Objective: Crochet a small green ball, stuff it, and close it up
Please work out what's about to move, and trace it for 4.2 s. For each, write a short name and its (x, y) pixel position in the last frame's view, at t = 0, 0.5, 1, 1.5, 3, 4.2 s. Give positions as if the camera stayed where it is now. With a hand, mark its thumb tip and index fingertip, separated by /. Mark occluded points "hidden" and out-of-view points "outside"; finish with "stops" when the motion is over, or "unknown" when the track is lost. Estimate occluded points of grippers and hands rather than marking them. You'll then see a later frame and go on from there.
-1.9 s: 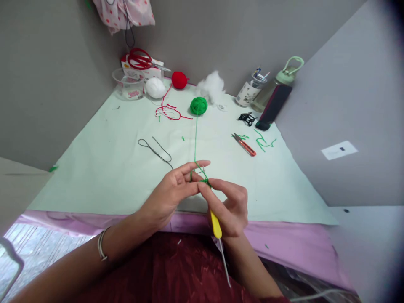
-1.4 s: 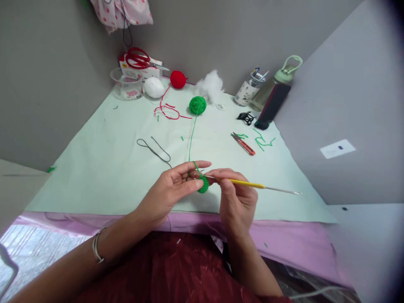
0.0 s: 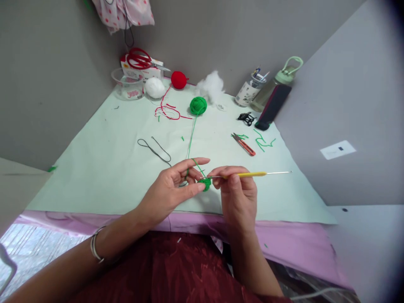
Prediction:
yellow-handled crochet hook: (250, 174) (254, 197) (243, 209) (251, 191) (242, 186) (228, 180)
small green crochet piece: (205, 183) (199, 179) (196, 178) (200, 178) (201, 184) (195, 190)
left hand: (209, 184)/(209, 161) (201, 180)/(205, 161) (199, 180)/(204, 163) (202, 178)/(201, 159) (207, 177)/(208, 161) (199, 185)/(202, 156)
right hand: (231, 173)/(221, 176) (225, 188)/(214, 185) (215, 194)/(206, 190) (229, 183)/(218, 181) (214, 179)/(208, 174) (202, 181)/(196, 172)

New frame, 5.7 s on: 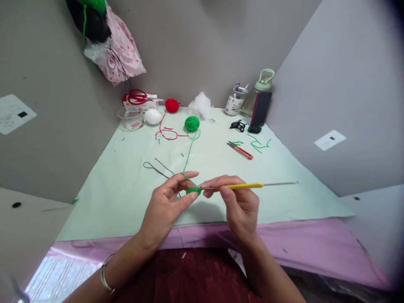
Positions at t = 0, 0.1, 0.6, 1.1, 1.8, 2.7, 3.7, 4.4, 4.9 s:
yellow-handled crochet hook: (244, 186) (243, 193) (208, 226) (247, 190) (244, 188) (246, 183) (246, 211) (242, 191) (239, 178)
small green crochet piece: (194, 190) (193, 191) (194, 185) (191, 192) (203, 195) (202, 195) (199, 193) (205, 196) (203, 202)
left hand: (199, 190)/(198, 175) (197, 190)/(197, 176) (194, 184)/(190, 170) (195, 187)/(197, 173) (208, 192)/(204, 169) (206, 190)/(198, 165) (205, 192)/(197, 169) (209, 193)/(205, 171) (207, 199)/(211, 178)
right hand: (221, 185)/(210, 186) (217, 192)/(207, 189) (201, 197)/(188, 194) (226, 187)/(218, 186) (223, 187)/(213, 187) (229, 183)/(219, 186) (217, 201)/(206, 198) (218, 189)/(211, 188) (231, 179)/(223, 186)

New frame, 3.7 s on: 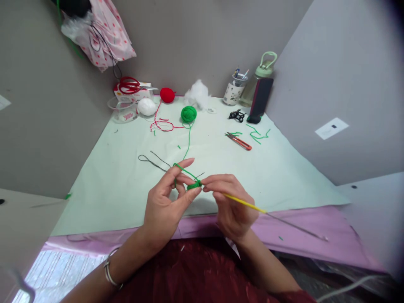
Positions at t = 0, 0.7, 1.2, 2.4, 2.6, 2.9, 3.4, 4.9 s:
yellow-handled crochet hook: (244, 203) (240, 182) (237, 169) (240, 189) (242, 180) (243, 178) (242, 181) (244, 218)
small green crochet piece: (195, 185) (201, 188) (199, 194) (201, 189) (201, 188) (199, 190) (205, 195) (199, 185)
left hand: (201, 184)/(192, 161) (205, 185)/(201, 163) (203, 191)/(207, 170) (205, 181)/(206, 165) (203, 181)/(202, 163) (202, 182)/(204, 165) (207, 189)/(209, 169) (197, 187)/(209, 176)
right hand: (214, 193)/(201, 190) (215, 181)/(207, 180) (228, 170)/(220, 177) (216, 182)/(208, 178) (220, 178)/(214, 177) (223, 176)/(213, 177) (223, 181)/(212, 182) (212, 199)/(202, 196)

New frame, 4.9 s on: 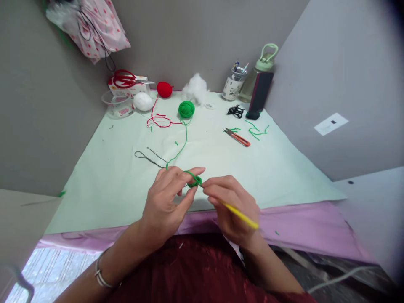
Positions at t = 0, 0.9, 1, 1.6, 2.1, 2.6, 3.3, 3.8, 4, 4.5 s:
yellow-handled crochet hook: (241, 215) (242, 169) (239, 166) (239, 164) (246, 169) (246, 169) (253, 205) (250, 185) (244, 190) (235, 215)
small green crochet piece: (195, 182) (194, 186) (194, 188) (199, 191) (201, 191) (200, 187) (194, 183) (195, 182) (194, 181) (192, 180)
left hand: (193, 184)/(205, 172) (194, 189)/(203, 170) (196, 191)/(205, 172) (198, 189)/(206, 170) (202, 189)/(208, 171) (201, 186)/(203, 166) (193, 187)/(203, 175) (196, 184)/(200, 168) (193, 185)/(203, 170) (193, 182)/(199, 174)
right hand: (209, 195)/(198, 193) (221, 174)/(211, 182) (220, 174)/(211, 183) (227, 168)/(219, 178) (226, 174)/(214, 179) (229, 171)/(216, 176) (216, 194)/(205, 192) (222, 184)/(212, 186) (216, 187)/(208, 190) (206, 194)/(195, 192)

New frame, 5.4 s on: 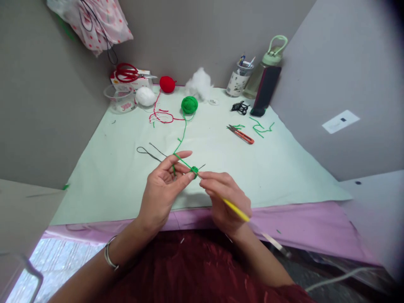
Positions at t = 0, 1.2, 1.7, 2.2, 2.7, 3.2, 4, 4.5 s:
yellow-handled crochet hook: (235, 210) (242, 189) (224, 221) (252, 178) (240, 176) (248, 174) (245, 167) (252, 192)
small green crochet piece: (194, 171) (196, 172) (202, 180) (198, 182) (199, 179) (197, 183) (200, 183) (195, 179)
left hand: (196, 173)/(192, 154) (196, 174)/(194, 156) (204, 180)/(203, 159) (202, 182)/(200, 155) (205, 181)/(204, 159) (202, 179)/(204, 159) (198, 178)/(203, 163) (197, 181)/(202, 163)
right hand: (208, 188)/(200, 183) (216, 179)/(205, 179) (204, 192)/(197, 186) (226, 177)/(218, 178) (214, 175)/(206, 174) (225, 172)/(217, 174) (227, 169)/(217, 172) (222, 186)/(211, 184)

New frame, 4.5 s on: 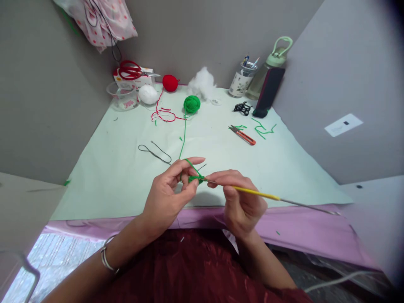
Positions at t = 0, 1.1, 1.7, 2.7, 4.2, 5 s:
yellow-handled crochet hook: (255, 193) (222, 225) (226, 216) (228, 206) (223, 224) (244, 179)
small green crochet piece: (197, 178) (193, 174) (196, 174) (203, 185) (194, 176) (201, 182)
left hand: (199, 180)/(204, 162) (195, 178)/(203, 170) (201, 175)/(198, 152) (207, 173)/(207, 157) (198, 181)/(205, 163) (205, 181)/(204, 159)
right hand: (224, 186)/(213, 184) (203, 191)/(194, 189) (205, 187)/(196, 181) (210, 182)/(203, 175) (204, 191)/(192, 185) (215, 176)/(206, 175)

